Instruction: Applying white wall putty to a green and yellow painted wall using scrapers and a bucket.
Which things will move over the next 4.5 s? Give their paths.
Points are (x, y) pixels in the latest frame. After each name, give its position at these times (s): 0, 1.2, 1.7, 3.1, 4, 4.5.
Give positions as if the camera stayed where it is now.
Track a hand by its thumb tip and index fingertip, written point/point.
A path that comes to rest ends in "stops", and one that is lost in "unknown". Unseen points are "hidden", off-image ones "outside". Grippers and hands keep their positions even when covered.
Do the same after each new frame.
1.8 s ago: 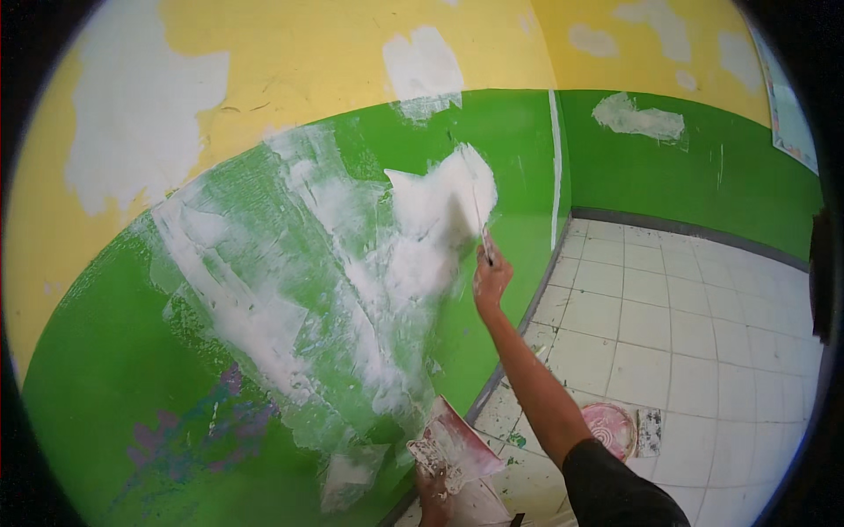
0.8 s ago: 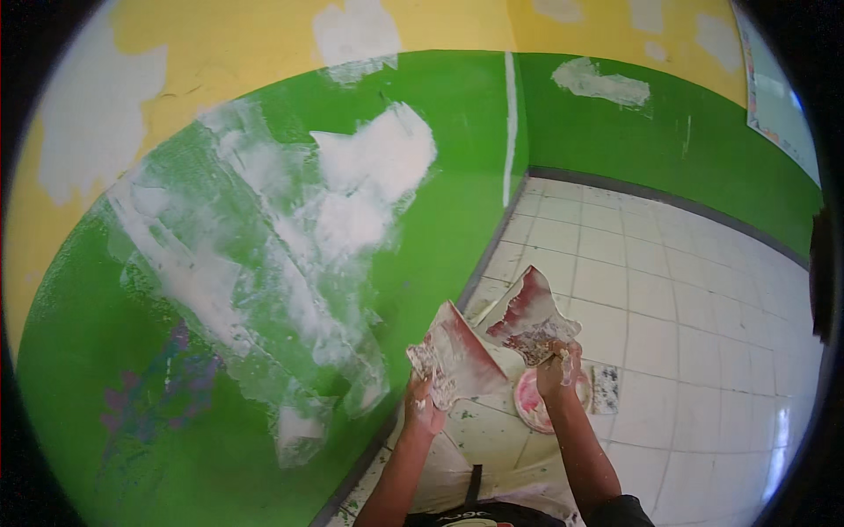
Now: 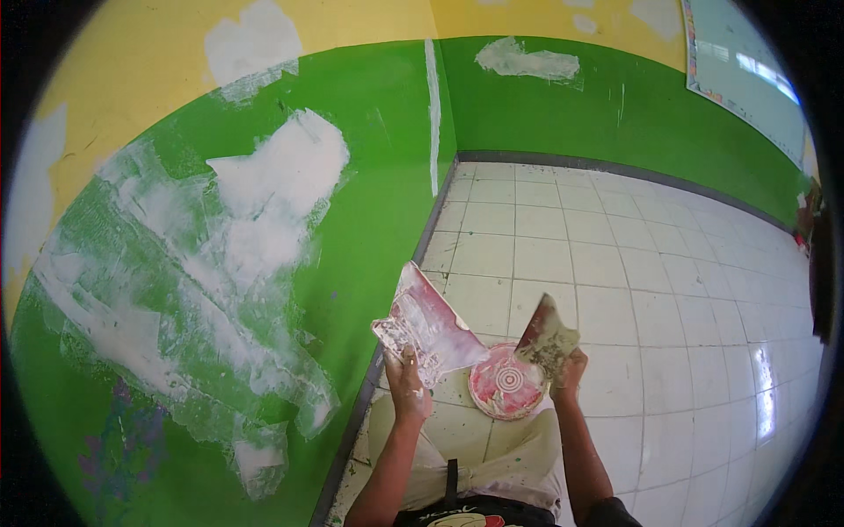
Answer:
smaller red putty scraper: (546, 339) (529, 366) (507, 372) (402, 498) outside (375, 526)
wide red putty scraper: (425, 329) (386, 422) (360, 456) (346, 525) outside outside
round pink bucket lid: (508, 381) (508, 381) (508, 381) (386, 517) outside outside
left hand: (412, 347)/(406, 331) (372, 445)/(358, 434) (353, 479)/(332, 468) outside/(330, 522) outside outside
right hand: (555, 356)/(554, 349) (534, 371)/(536, 359) (511, 376)/(509, 369) (402, 504)/(400, 496) (364, 516)/(363, 517) (378, 515)/(378, 507)

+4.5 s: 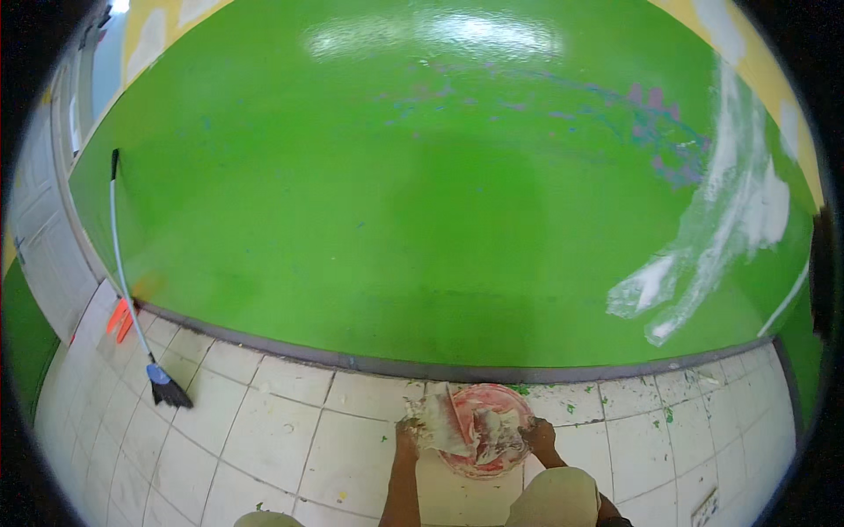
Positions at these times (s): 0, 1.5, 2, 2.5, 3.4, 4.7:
smaller red putty scraper: (498, 432) (504, 436) (525, 436) (528, 441) (554, 418) (494, 448)
wide red putty scraper: (438, 420) (437, 422) (450, 424) (466, 420) stops
left hand: (407, 418)/(417, 417) (410, 436)/(411, 423) (434, 447)/(422, 424) (466, 448)/(453, 434) (450, 442)/(442, 421) (447, 436)/(446, 424)
right hand: (520, 431)/(527, 428) (520, 440)/(532, 433) (532, 452)/(549, 439) (535, 456)/(557, 440) (549, 426)/(556, 413) (516, 450)/(493, 444)

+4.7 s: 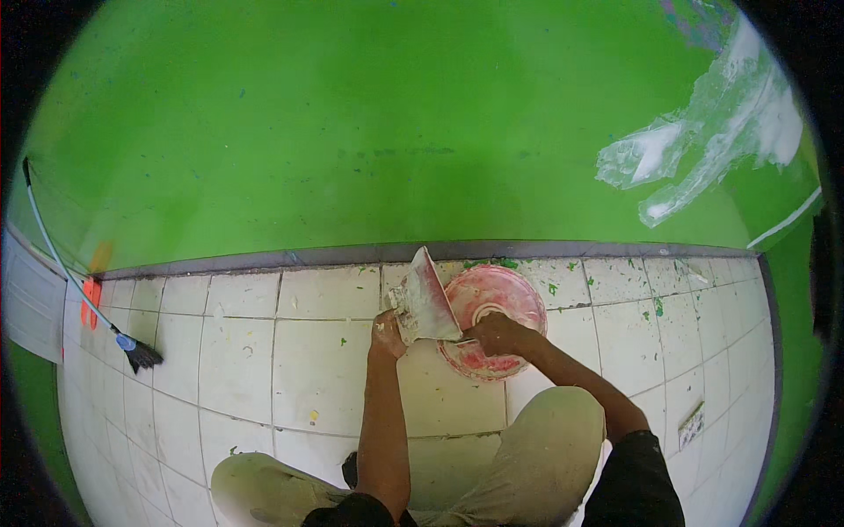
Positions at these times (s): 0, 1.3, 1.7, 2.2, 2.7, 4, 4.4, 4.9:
smaller red putty scraper: (462, 340) (470, 326) (472, 318) (479, 315) (476, 331) (456, 349) (452, 348) (469, 338)
wide red putty scraper: (425, 302) (413, 323) (416, 324) (401, 327) (376, 332) (399, 335) (396, 337) (414, 329)
left hand: (409, 328)/(406, 313) (378, 332)/(398, 326) (379, 329)/(398, 325) (368, 327)/(380, 321) (359, 321)/(364, 317) (386, 328)/(380, 314) (387, 327)/(383, 313) (405, 322)/(402, 303)
right hand: (487, 340)/(460, 335) (475, 327)/(482, 306) (480, 323)/(488, 306) (494, 320)/(496, 306) (503, 321)/(507, 301) (467, 346)/(478, 326) (462, 344)/(475, 329) (485, 333)/(491, 316)

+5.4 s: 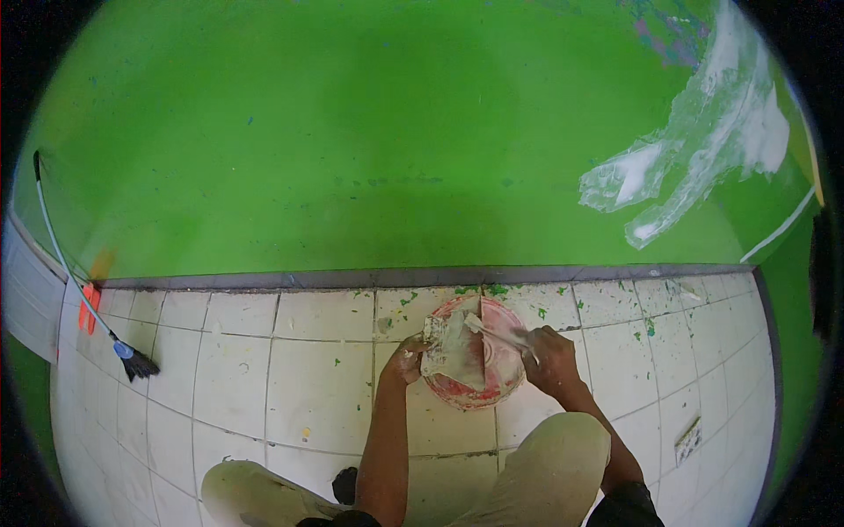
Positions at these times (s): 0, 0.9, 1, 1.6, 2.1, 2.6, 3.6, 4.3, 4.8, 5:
smaller red putty scraper: (498, 336) (558, 325) (523, 331) (529, 314) (581, 297) (505, 335) (496, 329) (625, 367) (602, 372) (610, 363)
wide red putty scraper: (455, 344) (467, 330) (474, 326) (482, 330) (477, 323) (469, 316) (392, 330) (527, 351) (588, 348) (591, 351)
left hand: (428, 342)/(441, 333) (439, 330)/(454, 314) (450, 329)/(466, 312) (455, 336)/(462, 312) (449, 328)/(468, 312) (447, 323)/(462, 309) (380, 338)/(385, 332) (513, 353)/(514, 346) (568, 365)/(565, 347) (569, 373)/(576, 354)
right hand: (526, 352)/(525, 327) (573, 343)/(576, 332) (561, 339)/(547, 326) (548, 321)/(541, 311) (583, 322)/(588, 310) (519, 363)/(518, 348) (526, 331)/(522, 327) (643, 371)/(629, 363) (615, 377)/(606, 369) (623, 371)/(618, 363)

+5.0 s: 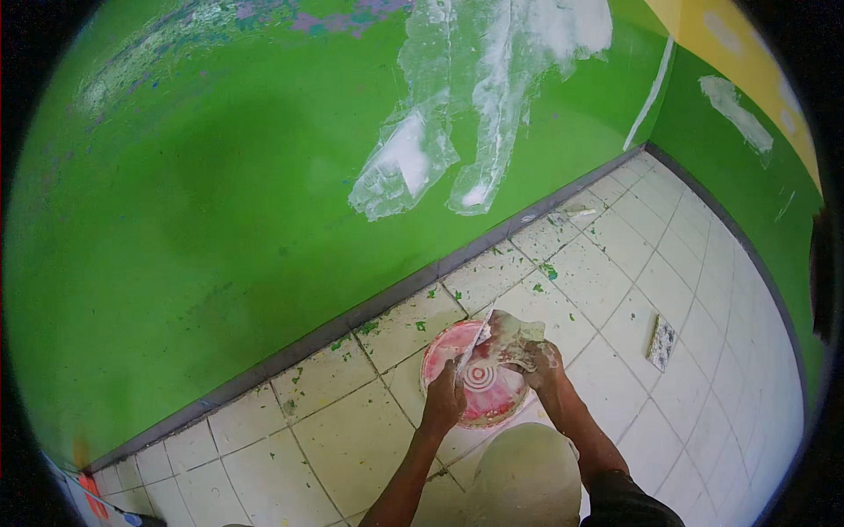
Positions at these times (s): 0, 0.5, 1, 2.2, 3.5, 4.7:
smaller red putty scraper: (509, 340) (513, 311) (517, 244) (127, 75) outside (402, 16)
wide red putty scraper: (472, 345) (471, 333) (404, 339) (257, 401) (144, 360) (198, 345)
left hand: (459, 377)/(457, 357) (453, 377)/(453, 358) (390, 356)/(383, 342) (207, 408)/(223, 396) (97, 371)/(116, 338) (144, 361)/(177, 324)
right hand: (526, 340)/(518, 334) (537, 321)/(528, 310) (550, 263)/(540, 253) (125, 152)/(116, 99) (413, 53)/(423, 14) (398, 84)/(404, 41)

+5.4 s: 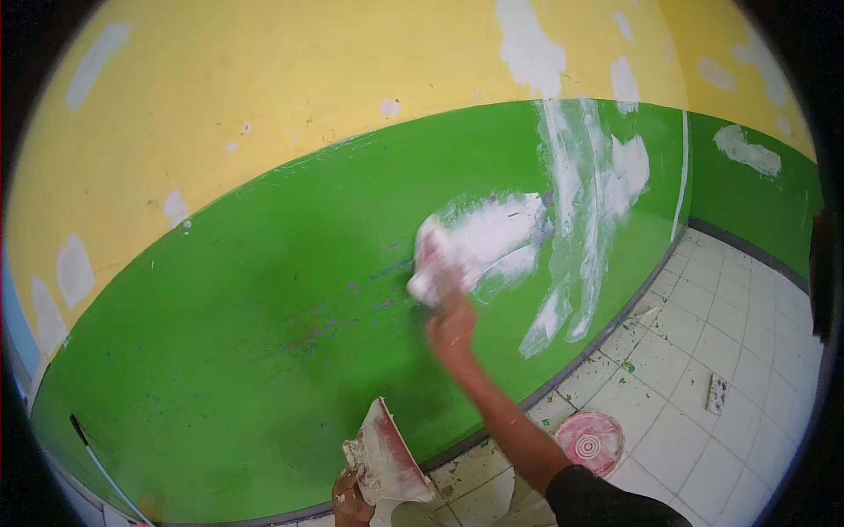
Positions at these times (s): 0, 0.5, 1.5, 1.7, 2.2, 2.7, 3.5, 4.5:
smaller red putty scraper: (434, 263) (546, 224) (518, 266) (496, 328) (470, 320) (519, 236) (523, 407) (545, 381)
wide red putty scraper: (385, 458) (374, 478) (435, 415) (435, 412) (431, 413) (405, 450) (454, 426) (461, 424)
left hand: (354, 474)/(364, 452) (345, 495)/(352, 474) (393, 425)/(409, 403) (394, 422)/(410, 401) (394, 427)/(407, 406) (378, 461)/(392, 438) (436, 441)/(435, 421) (441, 436)/(439, 420)
right hand: (445, 311)/(445, 278) (547, 263)/(549, 246) (522, 297)/(518, 274) (516, 342)/(509, 324) (484, 349)/(483, 328) (520, 278)/(526, 253) (545, 428)/(553, 416) (572, 407)/(573, 400)

